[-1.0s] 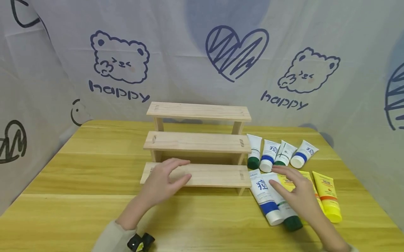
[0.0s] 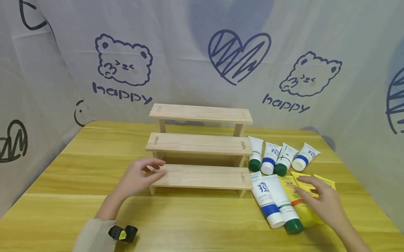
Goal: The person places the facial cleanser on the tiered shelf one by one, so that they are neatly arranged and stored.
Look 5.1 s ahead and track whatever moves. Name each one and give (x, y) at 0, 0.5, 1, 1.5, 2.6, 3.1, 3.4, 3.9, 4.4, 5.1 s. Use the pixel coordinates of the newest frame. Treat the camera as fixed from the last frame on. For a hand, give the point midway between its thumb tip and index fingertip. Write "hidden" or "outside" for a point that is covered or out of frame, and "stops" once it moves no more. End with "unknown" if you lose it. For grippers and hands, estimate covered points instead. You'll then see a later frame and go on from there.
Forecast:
yellow facial cleanser tube: (330, 185) (330, 185) (330, 185) (330, 185) (327, 200) (328, 191) (328, 186) (328, 176) (314, 160) (288, 151)
left hand: (166, 166) (157, 165) (155, 167) stops
right hand: (289, 179) (301, 182) (308, 184) (313, 184) (314, 189) unknown

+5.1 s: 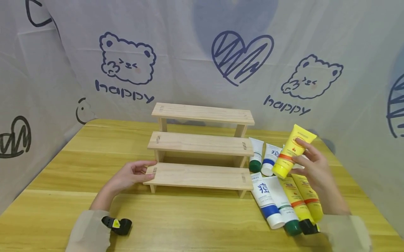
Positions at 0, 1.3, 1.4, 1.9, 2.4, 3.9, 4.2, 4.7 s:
yellow facial cleanser tube: (292, 150) (250, 117) (246, 113) (229, 97) (220, 93) (197, 86) (187, 85) (179, 85)
right hand: (287, 145) (245, 119) (242, 116) (224, 102) (214, 99) (198, 107) (190, 106) (187, 108)

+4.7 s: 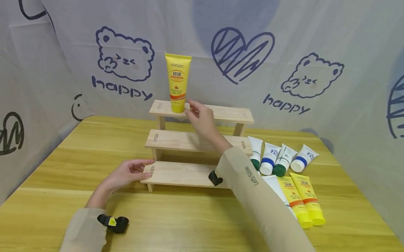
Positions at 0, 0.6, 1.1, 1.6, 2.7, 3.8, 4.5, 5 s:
right hand: (186, 106) (198, 113) (211, 122) (224, 132) (268, 159) (297, 178) (298, 187) (298, 187)

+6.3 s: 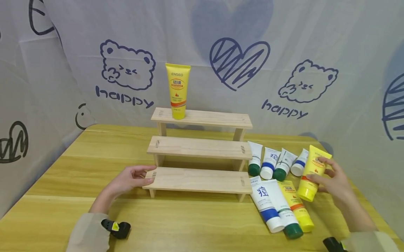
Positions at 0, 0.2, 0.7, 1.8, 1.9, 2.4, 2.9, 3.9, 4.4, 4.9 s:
yellow facial cleanser tube: (313, 173) (309, 166) (290, 151) (270, 123) (268, 120) (253, 110) (240, 101) (212, 94) (205, 93) (205, 93)
right hand: (304, 164) (301, 159) (288, 145) (270, 121) (268, 119) (253, 111) (240, 103) (211, 96) stops

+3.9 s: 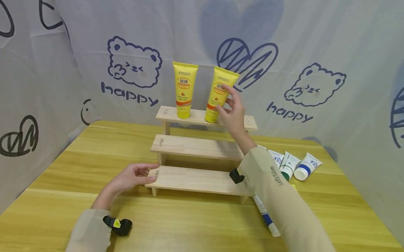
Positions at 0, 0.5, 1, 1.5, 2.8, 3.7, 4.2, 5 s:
right hand: (217, 97) (214, 94) (215, 95) (220, 107) (244, 135) (272, 160) (282, 179) (289, 195)

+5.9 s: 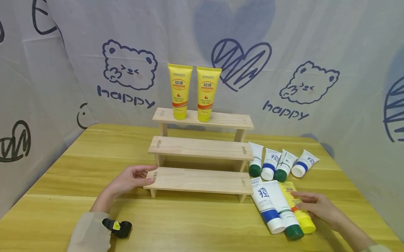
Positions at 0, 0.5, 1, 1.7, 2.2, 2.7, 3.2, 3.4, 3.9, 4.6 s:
yellow facial cleanser tube: (296, 206) (298, 210) (304, 201) (294, 166) (284, 146) (275, 128) (266, 113) (262, 107) (248, 97) (235, 95)
right hand: (287, 196) (289, 198) (293, 187) (289, 157) (285, 139) (276, 124) (267, 112) (262, 107) (246, 97) (233, 96)

